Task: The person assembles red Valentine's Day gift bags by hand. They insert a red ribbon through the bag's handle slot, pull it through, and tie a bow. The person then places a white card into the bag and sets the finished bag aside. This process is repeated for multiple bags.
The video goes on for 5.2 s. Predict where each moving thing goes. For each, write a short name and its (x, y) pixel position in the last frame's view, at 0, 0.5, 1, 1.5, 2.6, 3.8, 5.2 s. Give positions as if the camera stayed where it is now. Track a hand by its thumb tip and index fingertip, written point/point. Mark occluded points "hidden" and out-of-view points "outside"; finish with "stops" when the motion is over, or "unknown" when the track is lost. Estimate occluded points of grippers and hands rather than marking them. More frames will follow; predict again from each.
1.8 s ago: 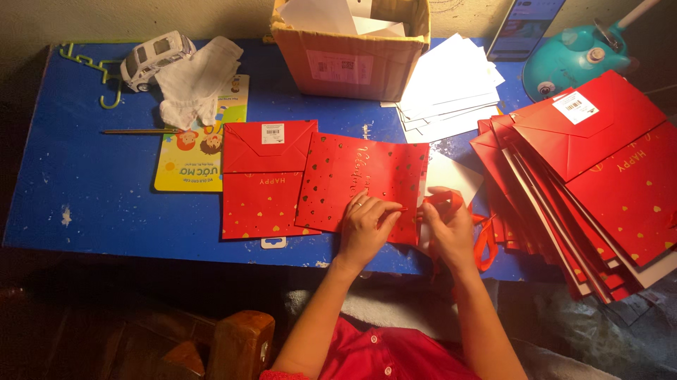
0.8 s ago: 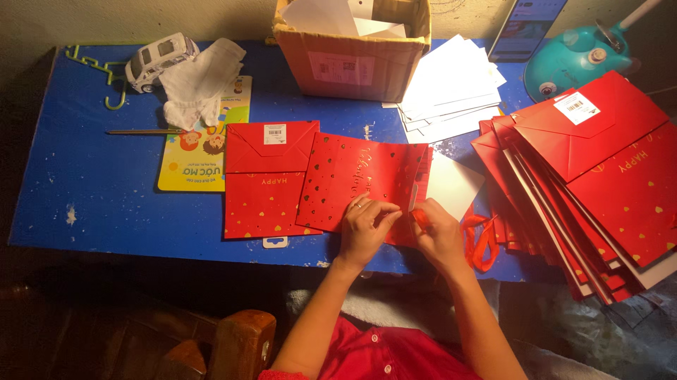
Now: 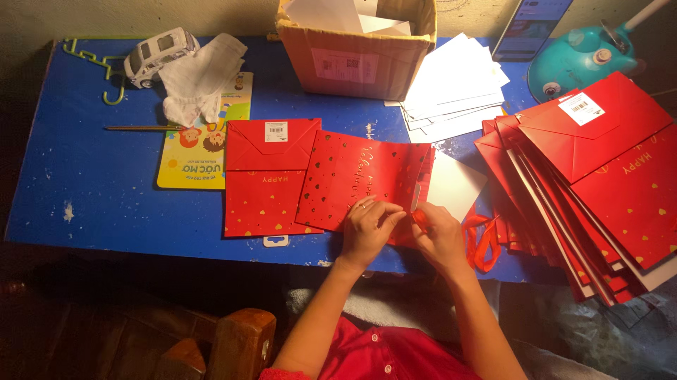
red gift bag with gold hearts: (365, 188) (363, 187) (364, 188) (389, 211) (365, 203) (366, 207) (363, 208)
red ribbon: (420, 217) (457, 223) (450, 182) hidden (446, 165) stops
left hand: (404, 212)/(396, 211) (403, 215)/(393, 201) (386, 213)/(381, 204) (394, 296)/(390, 304) (412, 196)/(404, 198) (406, 204)/(399, 207) (414, 202)/(406, 199)
right hand: (414, 223)/(415, 209) (444, 213)/(438, 198) (435, 211)/(432, 192) (446, 210)/(449, 204) (420, 204)/(417, 184) (419, 202)/(414, 195) (419, 203)/(414, 198)

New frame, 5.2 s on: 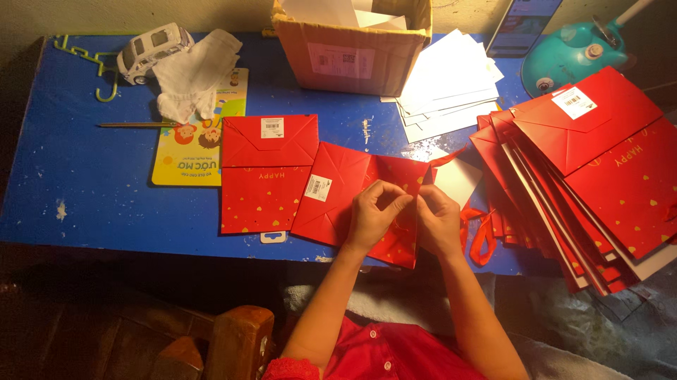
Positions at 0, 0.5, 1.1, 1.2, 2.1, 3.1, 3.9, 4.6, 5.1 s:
red ribbon: hidden (405, 199) (398, 218) (398, 218) (396, 213) (383, 187) (370, 191) (368, 196) (370, 199)
left hand: (410, 197)/(402, 194) (395, 186)/(393, 186) (403, 190)/(401, 186) (399, 188)/(397, 186) (403, 191)/(398, 186) (399, 186)/(392, 182) (401, 190)/(396, 186) (399, 192)/(393, 195) (403, 192)/(397, 191)
right hand: (415, 197)/(409, 193) (430, 192)/(427, 185) (426, 189)/(427, 174) (426, 189)/(425, 175) (416, 192)/(410, 188) (415, 192)/(410, 189) (414, 193)/(409, 188) (410, 194)/(406, 191) (415, 196)/(411, 193)

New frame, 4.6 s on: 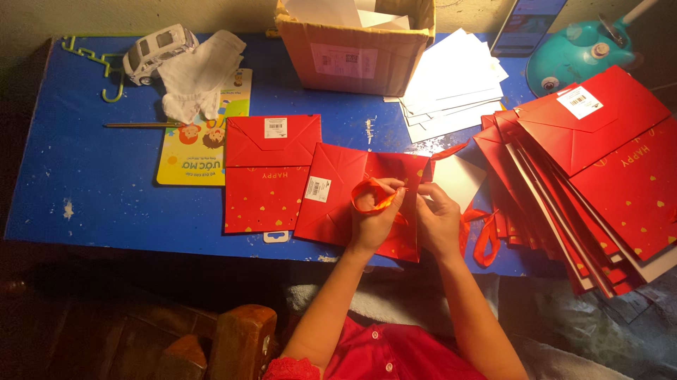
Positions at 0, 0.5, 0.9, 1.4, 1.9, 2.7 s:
red ribbon: (371, 196) (374, 199) (378, 196) (342, 188) (325, 185) (322, 184)
left hand: (402, 192)/(396, 195) (407, 192)/(401, 191) (410, 194)/(406, 188) (360, 172)/(349, 162) (411, 227)/(405, 209) (398, 204)/(391, 202)
right hand: (413, 194)/(409, 191) (419, 196)/(415, 194) (419, 193)/(415, 190) (419, 192)/(412, 189) (421, 188)/(415, 185) (413, 220)/(406, 205)

